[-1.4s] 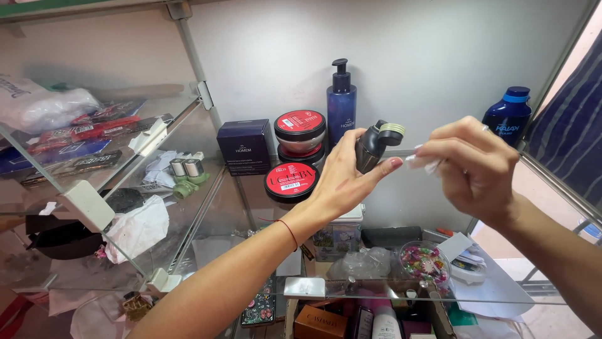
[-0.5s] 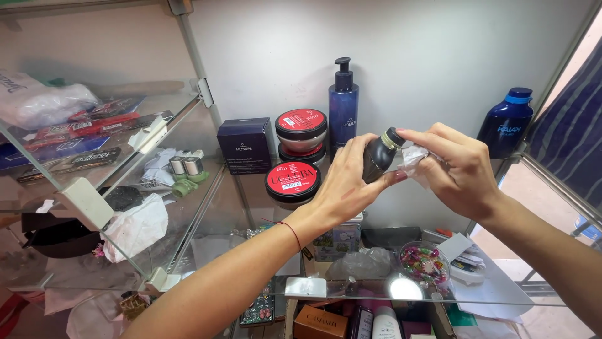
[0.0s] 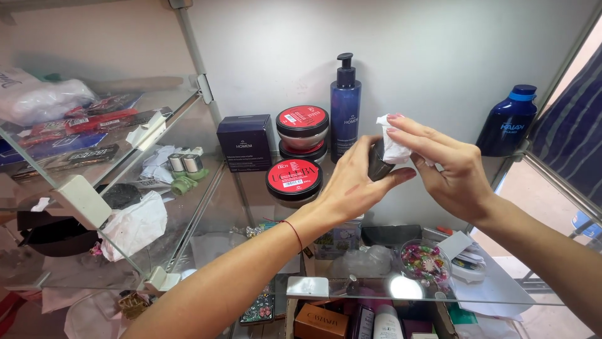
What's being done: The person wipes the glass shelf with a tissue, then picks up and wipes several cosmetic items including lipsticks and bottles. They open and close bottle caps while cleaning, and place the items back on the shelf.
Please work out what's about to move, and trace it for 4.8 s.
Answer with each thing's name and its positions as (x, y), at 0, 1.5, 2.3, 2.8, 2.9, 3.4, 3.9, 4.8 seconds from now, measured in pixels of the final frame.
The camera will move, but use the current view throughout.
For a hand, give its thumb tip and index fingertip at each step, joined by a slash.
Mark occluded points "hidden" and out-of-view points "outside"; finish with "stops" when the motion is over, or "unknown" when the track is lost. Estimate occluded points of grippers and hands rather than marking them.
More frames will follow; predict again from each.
black Kaiak bottle with pale green collar: (379, 160) (383, 151) (396, 152) (411, 146) (428, 142) (498, 134) (518, 134) (519, 131)
crumpled white tissue: (395, 141) (401, 186) (403, 175) (419, 160) (436, 151) (519, 161) (550, 161) (531, 148)
left hand: (411, 173)/(388, 142) (391, 159)/(366, 134) (391, 167)/(375, 137) (392, 170)/(377, 132) (393, 170)/(374, 133) (395, 173)/(377, 135) stops
right hand: (416, 146)/(395, 132) (384, 176)/(382, 153) (375, 185)/(388, 139) (388, 172)/(417, 141) (401, 167)/(435, 138) (476, 158)/(496, 129) (500, 155)/(544, 116) (496, 126)/(565, 108)

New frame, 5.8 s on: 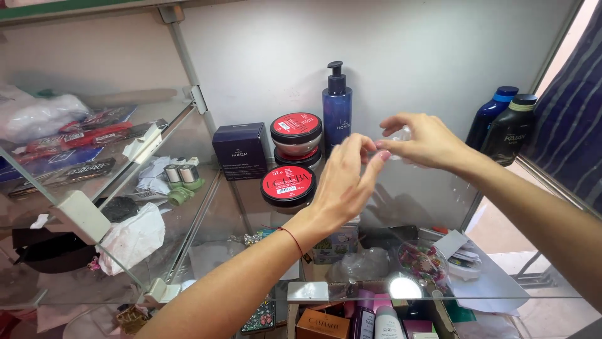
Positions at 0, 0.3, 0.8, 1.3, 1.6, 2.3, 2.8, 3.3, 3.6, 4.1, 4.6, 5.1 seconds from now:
tall blue pump bottle: (337, 115) (336, 111) (363, 143) (378, 152) (379, 152) (379, 150) (379, 150) (381, 149) (381, 150) (378, 150) (378, 147) (346, 126)
crumpled white tissue: (397, 143) (400, 143) (406, 144) (412, 120) (398, 130) (403, 126) (404, 126) (405, 123) (402, 128) (399, 127) (394, 120) (353, 148)
left hand: (385, 156)/(372, 154) (368, 141)/(342, 117) (385, 149)/(346, 115) (402, 166)/(366, 136) (398, 167)/(367, 141) (397, 168)/(367, 133) (397, 170)/(372, 130) (393, 163)/(371, 133) (399, 170)/(375, 133) (395, 164)/(371, 132) (386, 150)/(376, 123) (325, 115)/(370, 126)
right hand: (382, 147)/(381, 129) (338, 148)/(347, 130) (381, 160)/(380, 150) (401, 110)/(407, 105) (398, 126)/(394, 124) (402, 119)/(397, 120) (401, 121)/(397, 121) (404, 120)/(399, 116) (403, 125)/(397, 118) (407, 123)/(395, 120) (408, 120)/(383, 112) (351, 196)/(330, 167)

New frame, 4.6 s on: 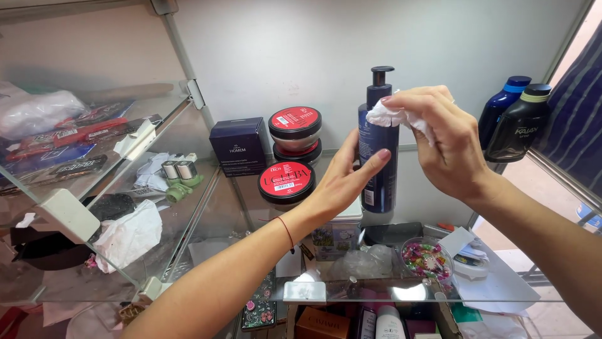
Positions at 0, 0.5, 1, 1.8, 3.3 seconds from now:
tall blue pump bottle: (378, 145) (344, 123) (344, 120) (341, 126) (318, 115)
crumpled white tissue: (397, 116) (353, 146) (339, 161) (361, 135) (372, 143)
left hand: (388, 148)/(378, 119) (325, 111)/(372, 123) (316, 107)/(361, 133) (321, 102)/(360, 103) (282, 90)/(338, 112)
right hand: (411, 116)/(385, 108) (350, 196)/(328, 166) (352, 212)/(325, 183) (366, 176)/(362, 112) (386, 178)/(371, 174)

